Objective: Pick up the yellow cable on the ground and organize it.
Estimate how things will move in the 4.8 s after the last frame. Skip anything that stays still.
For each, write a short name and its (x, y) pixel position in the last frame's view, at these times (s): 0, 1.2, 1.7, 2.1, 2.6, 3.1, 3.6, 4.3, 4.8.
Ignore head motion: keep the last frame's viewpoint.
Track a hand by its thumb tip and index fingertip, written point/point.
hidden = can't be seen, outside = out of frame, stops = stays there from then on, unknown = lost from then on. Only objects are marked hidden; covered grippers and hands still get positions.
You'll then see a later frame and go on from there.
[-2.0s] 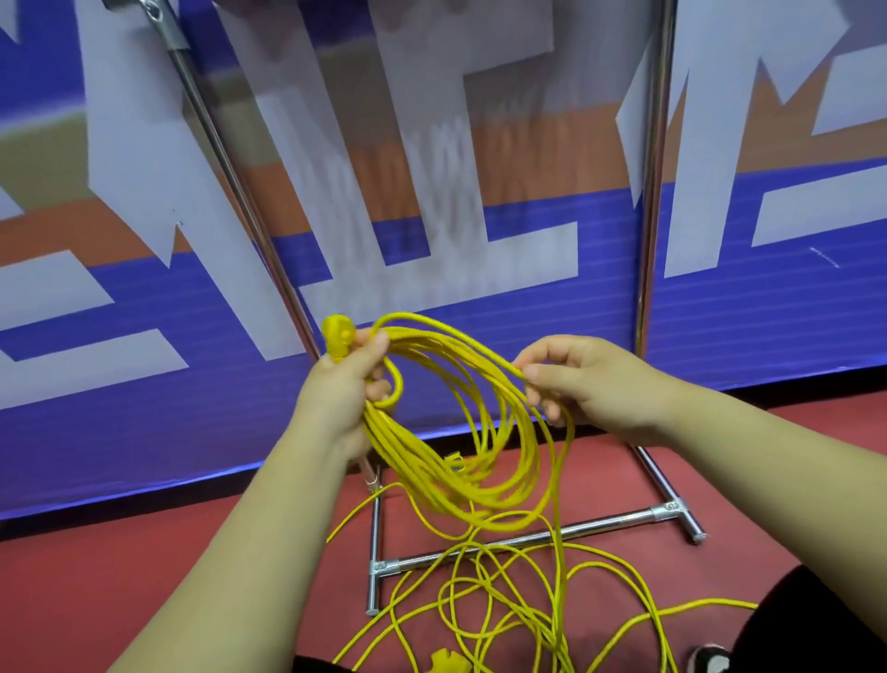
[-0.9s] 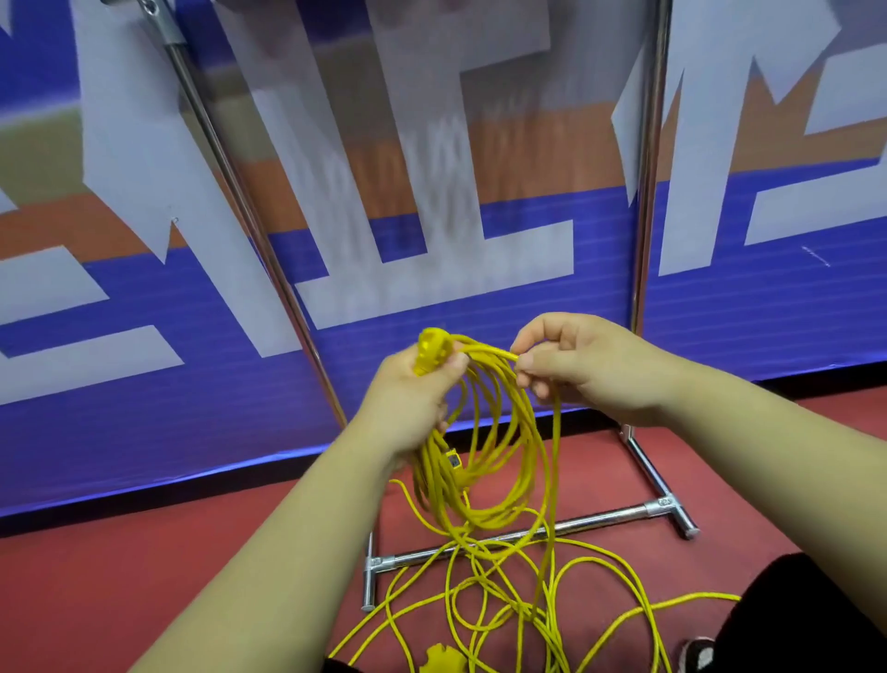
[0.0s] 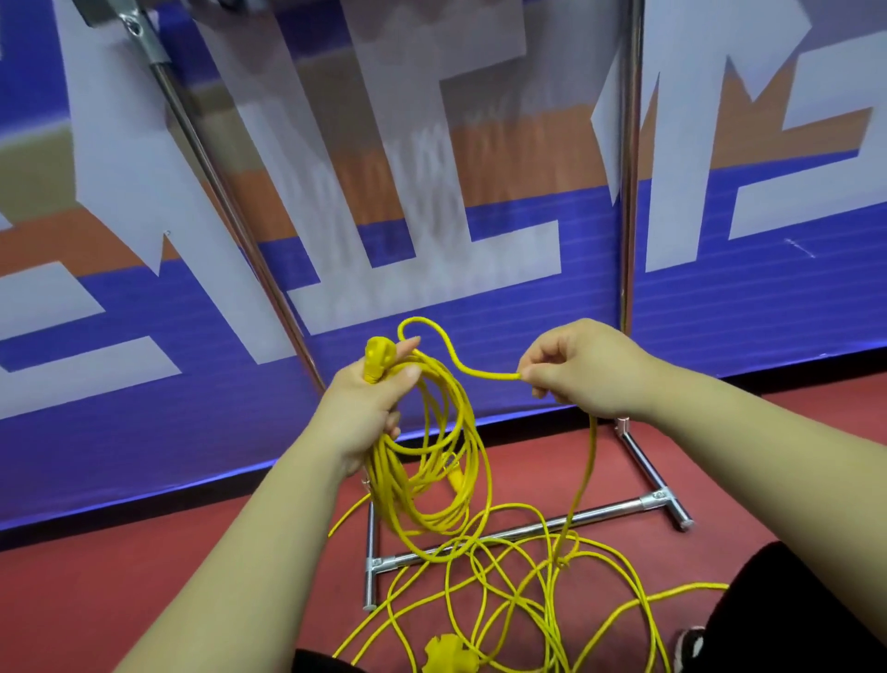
yellow extension cable: (423, 451) (367, 428) (392, 462) (450, 479) (453, 489) (471, 477) (404, 420) (418, 495) (430, 485)
left hand: (414, 367)/(419, 339) (319, 336)/(322, 323) (381, 376)/(381, 363) (430, 377)/(439, 366) (452, 391)/(467, 390) (457, 368)/(460, 393) (359, 333)/(354, 318) (440, 391)/(447, 399) (463, 396)/(455, 393)
right hand: (526, 370)/(526, 382) (542, 382)/(533, 393) (551, 370)/(541, 370) (549, 337)/(545, 328) (524, 333)/(525, 324) (466, 422)/(466, 406) (477, 444)/(473, 424) (485, 386)/(497, 383) (491, 384)/(501, 373)

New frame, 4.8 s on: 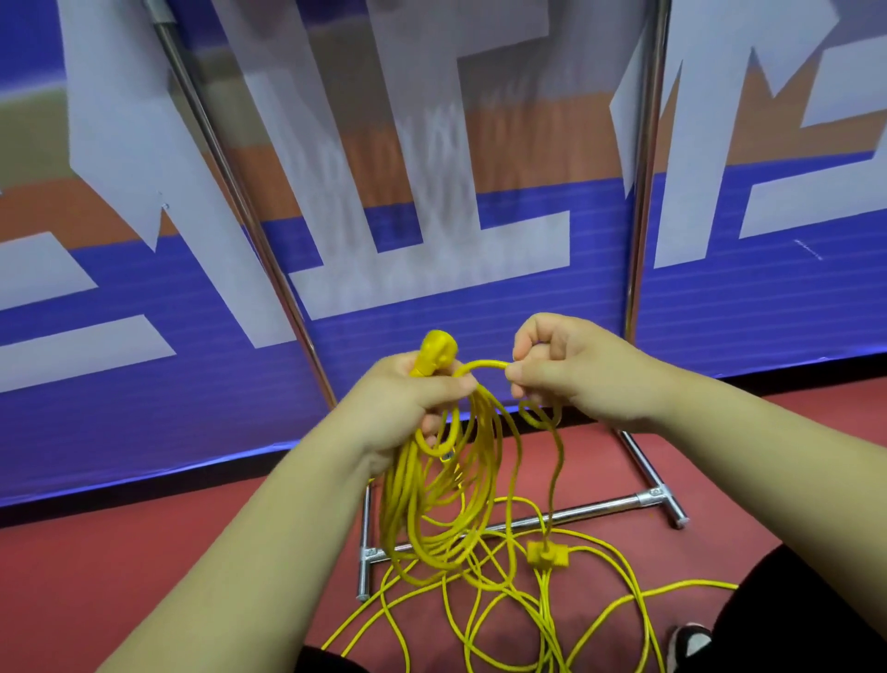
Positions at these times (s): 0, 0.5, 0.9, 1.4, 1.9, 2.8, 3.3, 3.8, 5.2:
yellow extension cable: (441, 475) (441, 449) (437, 443) (385, 461) (459, 460) (442, 442) (424, 454) (388, 430) (484, 471)
left hand: (477, 385)/(468, 381) (442, 354)/(432, 353) (430, 344)/(423, 346) (404, 369)/(401, 366) (467, 361)/(470, 353) (436, 352)/(441, 342) (400, 355)/(402, 353) (364, 350)/(376, 326) (466, 421)/(467, 322)
right hand: (506, 373)/(517, 362) (523, 405)/(519, 377) (501, 442)/(513, 411) (525, 360)/(531, 362) (517, 366)/(528, 363) (530, 355)/(549, 389) (556, 388)/(551, 377) (580, 490)/(563, 481) (493, 437)/(488, 341)

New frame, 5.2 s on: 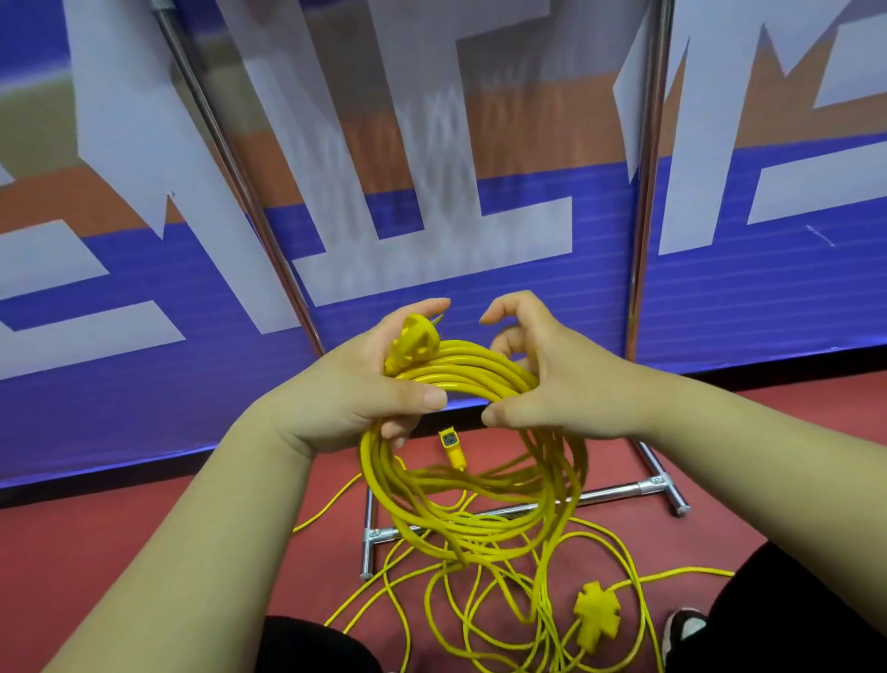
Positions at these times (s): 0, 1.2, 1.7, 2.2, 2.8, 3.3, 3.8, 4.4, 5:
yellow extension cable: (471, 451) (482, 451) (459, 437) (478, 461) (470, 450) (476, 454) (479, 423) (513, 393) (494, 393)
left hand: (452, 402)/(459, 306) (447, 410)/(460, 325) (435, 354)/(418, 322) (448, 406)/(459, 335) (438, 365)/(442, 313) (452, 388)/(453, 328) (437, 357)/(444, 284) (435, 399)/(441, 342) (432, 362)/(437, 274)
right hand: (481, 418)/(479, 325) (473, 376)/(449, 316) (511, 357)/(516, 307) (490, 373)/(517, 334) (543, 393)/(520, 319) (490, 370)/(465, 306) (535, 348)/(510, 301) (545, 310)/(543, 272) (545, 313)/(529, 238)

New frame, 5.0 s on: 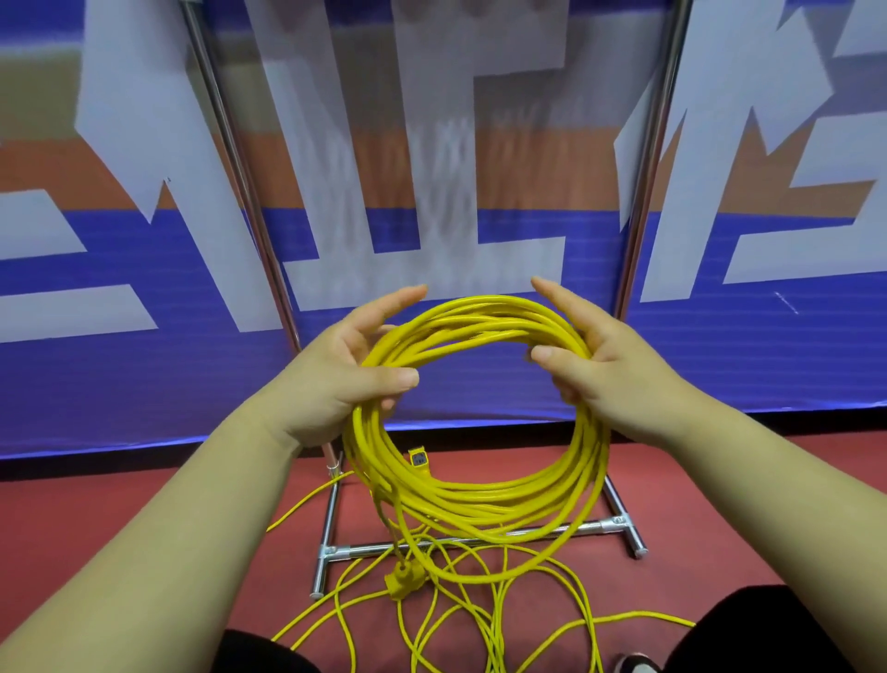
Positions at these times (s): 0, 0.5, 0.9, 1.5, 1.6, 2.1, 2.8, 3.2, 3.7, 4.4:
yellow extension cable: (477, 423) (476, 444) (492, 424) (465, 444) (468, 446) (488, 431) (465, 443) (489, 415) (468, 438) (498, 447)
left hand: (420, 386)/(434, 298) (428, 379)/(454, 315) (425, 403)/(432, 313) (424, 357)/(449, 310) (424, 359)/(442, 313) (432, 421)/(446, 341) (444, 373)/(421, 325) (425, 411)/(436, 333) (425, 373)/(460, 313) (439, 416)/(468, 329)
right hand: (534, 349)/(527, 276) (502, 364)/(481, 304) (534, 324)/(523, 282) (482, 377)/(481, 312) (477, 390)/(481, 309) (499, 341)/(507, 297) (481, 374)/(496, 304) (533, 323)/(547, 280) (522, 394)/(531, 326) (518, 360)/(509, 295)

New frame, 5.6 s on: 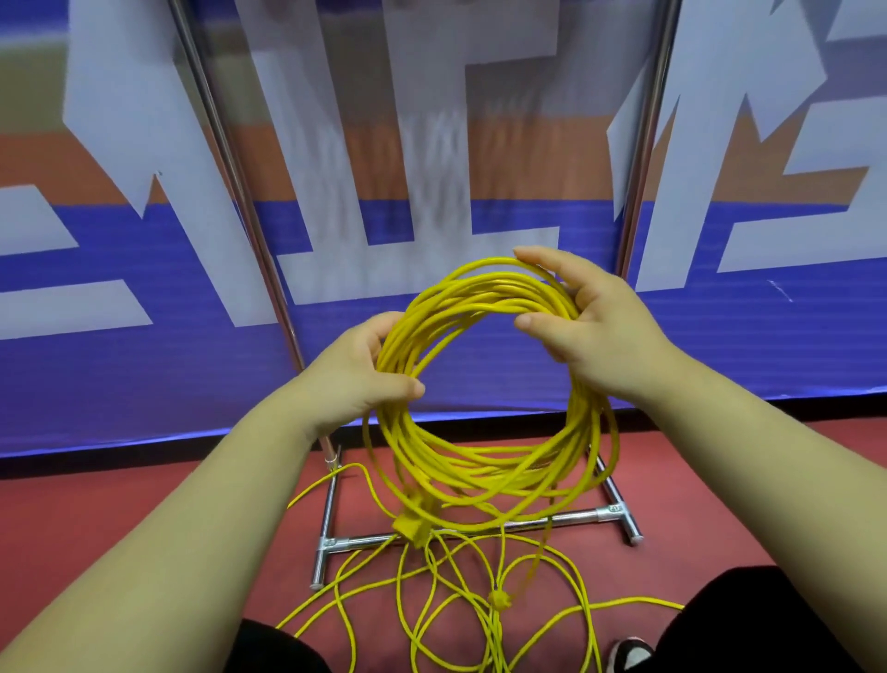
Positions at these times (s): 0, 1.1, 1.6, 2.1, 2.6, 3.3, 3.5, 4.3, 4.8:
yellow extension cable: (492, 391) (474, 400) (477, 420) (481, 431) (458, 366) (384, 323) (394, 366) (393, 408) (408, 435)
left hand: (425, 392)/(436, 336) (412, 321)/(437, 250) (404, 319)/(411, 249) (435, 355)/(442, 334) (383, 262)/(398, 235) (284, 240)/(283, 213) (322, 283)/(325, 259) (340, 328)/(347, 310) (387, 362)/(400, 346)
right hand: (520, 315)/(513, 252) (522, 322)/(524, 251) (537, 336)/(503, 321) (528, 343)/(504, 326) (564, 322)/(506, 320) (538, 408)/(519, 404) (531, 374)/(526, 360) (542, 435)/(538, 435) (512, 405)/(501, 403)

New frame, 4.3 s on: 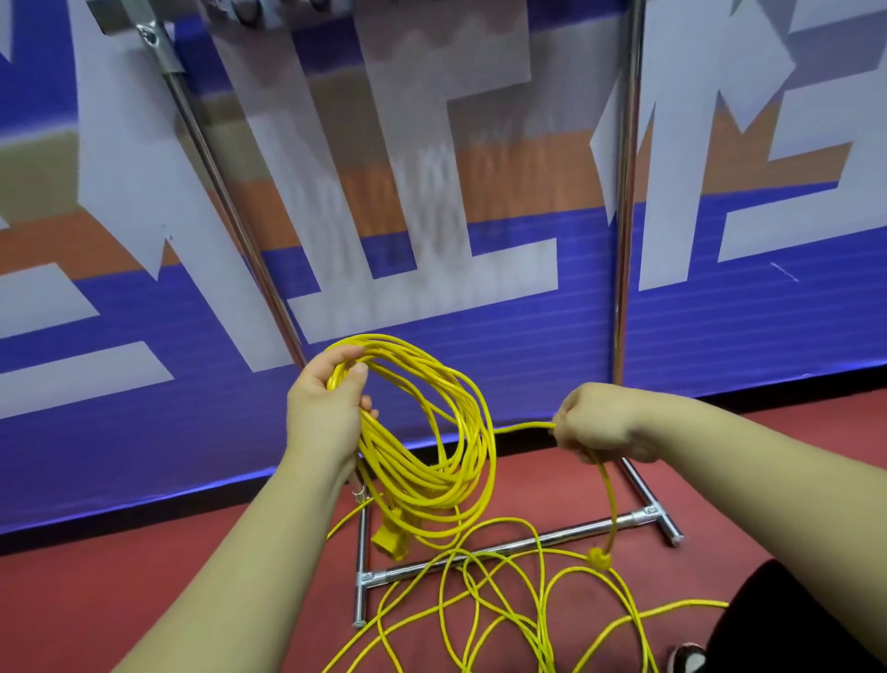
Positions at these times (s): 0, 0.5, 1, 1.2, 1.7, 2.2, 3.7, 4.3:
yellow extension cable: (419, 437) (436, 463) (494, 489) (499, 491) (504, 465) (425, 441) (489, 482) (458, 460)
left hand: (358, 365)/(363, 347) (407, 392)/(418, 375) (499, 422)/(496, 410) (518, 425)/(512, 412) (490, 396)/(487, 391) (393, 370)/(392, 359) (466, 422)/(473, 399) (445, 388)/(449, 384)
right hand: (568, 447)/(565, 448) (535, 421)/(523, 420) (501, 410)/(511, 392) (502, 407)/(510, 388) (536, 394)/(527, 375) (542, 390)/(530, 389) (513, 405)/(478, 387) (472, 468)/(470, 444)

